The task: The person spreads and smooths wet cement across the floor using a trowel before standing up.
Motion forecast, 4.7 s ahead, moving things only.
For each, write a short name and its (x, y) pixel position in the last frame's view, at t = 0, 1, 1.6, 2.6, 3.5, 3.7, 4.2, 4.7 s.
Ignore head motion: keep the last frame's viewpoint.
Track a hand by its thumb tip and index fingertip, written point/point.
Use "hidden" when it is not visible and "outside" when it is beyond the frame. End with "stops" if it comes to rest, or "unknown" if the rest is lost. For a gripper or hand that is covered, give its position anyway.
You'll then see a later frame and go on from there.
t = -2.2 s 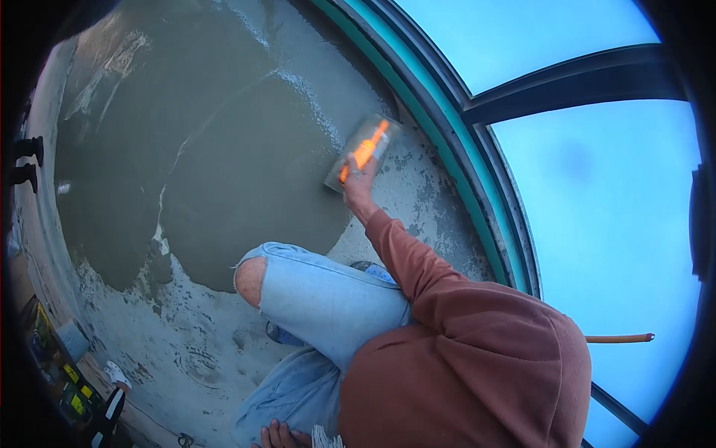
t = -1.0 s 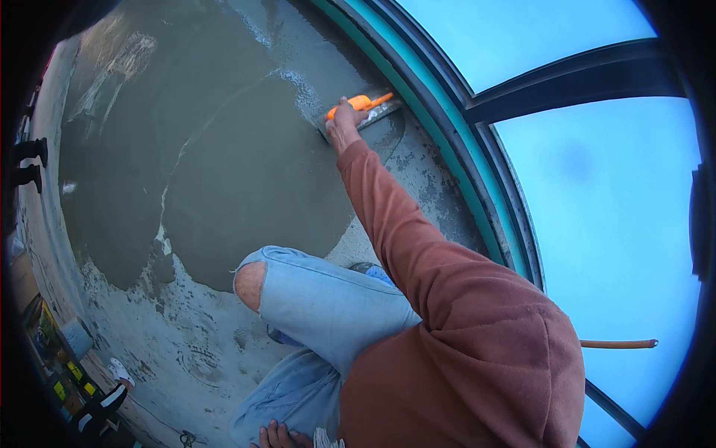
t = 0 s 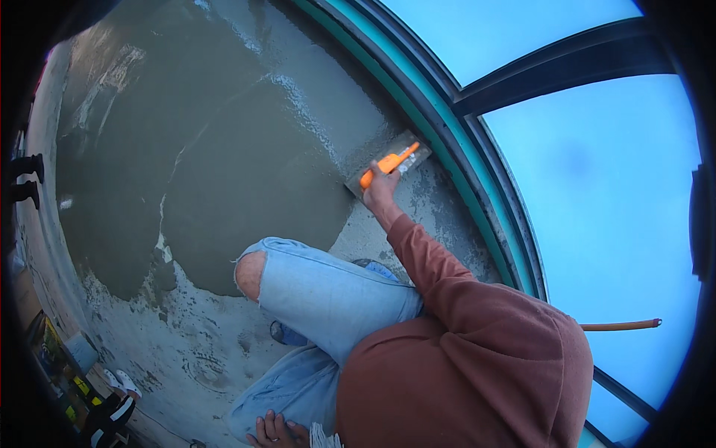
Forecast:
steel trowel with orange handle: (388, 166) (379, 177) (360, 169) (404, 201) (271, 188) (230, 225) (201, 299) (258, 124)
left hand: (284, 422)/(276, 418) (281, 419)/(272, 415) (277, 418)/(268, 413) (265, 410)/(258, 404) (310, 446)/(294, 440) outside/(313, 447) outside/(345, 447) (356, 447)/(340, 447)
right hand: (373, 160)/(384, 159) (365, 181)/(376, 176) (346, 177)/(359, 166) (393, 196)/(402, 194) (266, 188)/(274, 184) (224, 228)/(232, 220) (197, 298)/(197, 286) (252, 115)/(266, 107)

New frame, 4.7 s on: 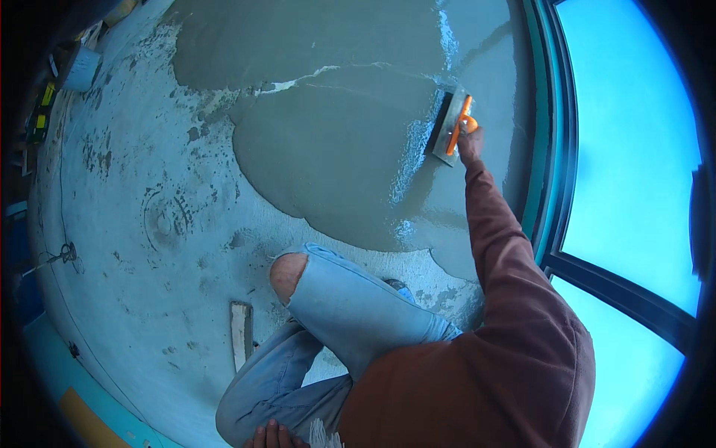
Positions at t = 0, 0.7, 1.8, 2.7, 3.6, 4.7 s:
steel trowel with orange handle: (452, 125) (311, 98) (462, 201) (263, 173) (430, 103) (341, 122)
left hand: (297, 435)/(281, 426) (306, 443)/(288, 433) (294, 439)/(280, 429) outside/(293, 437) (271, 435)/(257, 424) (263, 432)/(252, 422)
right hand: (460, 117)/(468, 124) (307, 93)/(323, 89) (465, 198)/(471, 202) (258, 174)/(273, 171) (438, 90)/(436, 94) (334, 119)/(353, 119)

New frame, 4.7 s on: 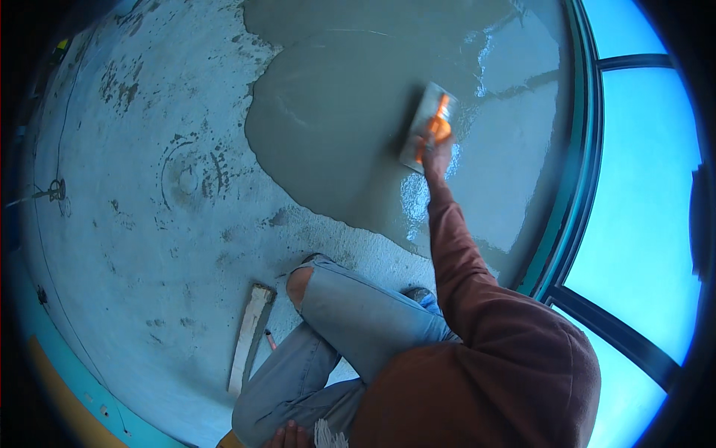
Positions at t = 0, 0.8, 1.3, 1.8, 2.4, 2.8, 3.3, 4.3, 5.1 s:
steel trowel with orange handle: (430, 128) (251, 153) (296, 139) (422, 208) (496, 241) (495, 204) (432, 220) (417, 297) (339, 166)
left hand: (309, 437)/(297, 426) (310, 437)/(299, 426) (325, 444)/(311, 435) (259, 417)/(260, 395) (270, 371)/(277, 357) (318, 392)/(323, 380) (304, 349)/(291, 335) (259, 276)/(221, 266) (244, 281)/(219, 269)
right hand: (427, 124)/(439, 128) (254, 154)/(263, 132) (275, 152)/(290, 138) (408, 211)/(425, 204) (491, 240)/(494, 236) (499, 203)/(501, 199) (439, 225)/(443, 213) (418, 309)/(428, 292) (326, 171)/(346, 161)

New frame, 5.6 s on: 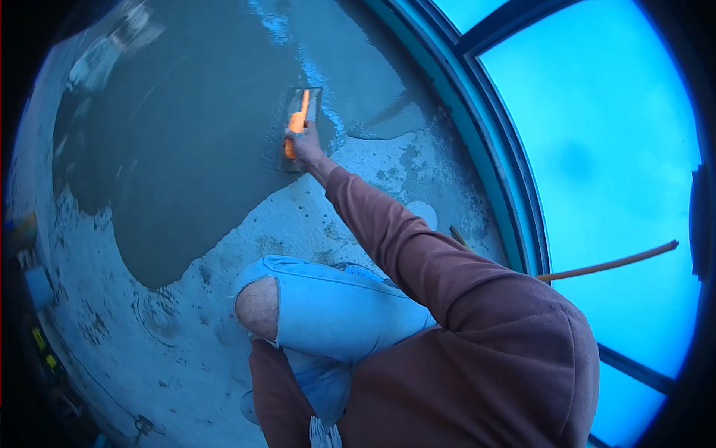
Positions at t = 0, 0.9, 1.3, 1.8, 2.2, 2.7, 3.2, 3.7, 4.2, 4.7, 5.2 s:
steel trowel with orange handle: (300, 127) (380, 126) (394, 112) (420, 132) (388, 116) (423, 140) (433, 147) (324, 143) (205, 230) (357, 120) (272, 157)
left hand: (265, 313)/(245, 316) (249, 319)/(237, 313) (244, 327)/(237, 319) (246, 327)/(239, 320) (246, 326)/(240, 321) (248, 313)/(244, 309) (258, 307)/(237, 298) (259, 310)/(235, 301) (256, 304)/(233, 301) outside/(185, 447) outside
right hand: (283, 127)/(295, 116) (373, 125)/(381, 119) (387, 101)/(394, 99) (419, 118)/(425, 121) (388, 109)/(397, 106) (418, 127)/(426, 129) (438, 138)/(441, 141) (318, 133)/(321, 136) (201, 227)/(206, 216) (350, 120)/(355, 115) (266, 157)/(272, 153)

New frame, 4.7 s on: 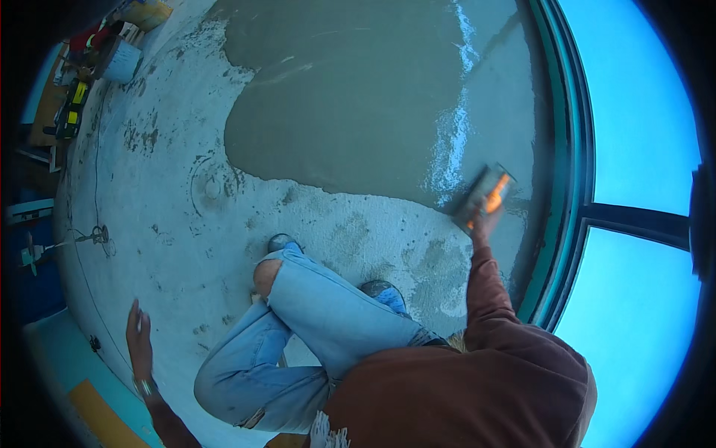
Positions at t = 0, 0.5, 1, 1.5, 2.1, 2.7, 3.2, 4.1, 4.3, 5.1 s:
steel trowel with orange handle: (487, 198) (414, 169) (292, 141) (500, 163) (358, 52) (243, 90) (407, 119) (221, 131) (226, 143) (416, 150)
left hand: (150, 314)/(142, 301) (185, 369)/(174, 348) (169, 342)/(165, 327) (181, 356)/(176, 342) (178, 355)/(173, 342) (151, 323)/(157, 314) (157, 321)/(155, 303) (162, 340)/(155, 319) stops
right hand: (483, 194)/(488, 193) (411, 166)/(416, 167) (307, 145)/(319, 136) (499, 147)/(501, 150) (364, 39)/(371, 45) (239, 91)/(251, 79) (396, 115)/(405, 120) (229, 130)/(240, 120) (226, 153)/(237, 139) (406, 150)/(422, 148)

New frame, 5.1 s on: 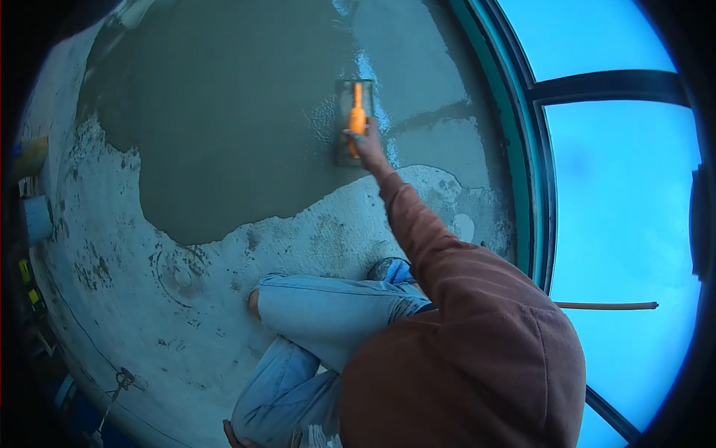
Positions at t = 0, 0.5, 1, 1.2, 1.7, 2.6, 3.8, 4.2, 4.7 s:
steel trowel with orange handle: (356, 122) (454, 165) (284, 166) (214, 205) (156, 242) (143, 160) (271, 185) (247, 253) (84, 268)
left hand: (239, 434)/(228, 421) (246, 442)/(230, 428) (250, 441)/(234, 427) (252, 443)/(237, 429) (257, 439)/(241, 427) (255, 422)/(247, 415) (244, 423)/(235, 410) outside (72, 382)/(77, 381)
right hand: (346, 128)/(360, 116) (466, 156)/(461, 158) (283, 167)/(287, 163) (208, 207)/(215, 202) (152, 240)/(158, 228) (132, 152)/(141, 147) (242, 194)/(260, 154) (233, 271)/(262, 246) (77, 278)/(94, 269)

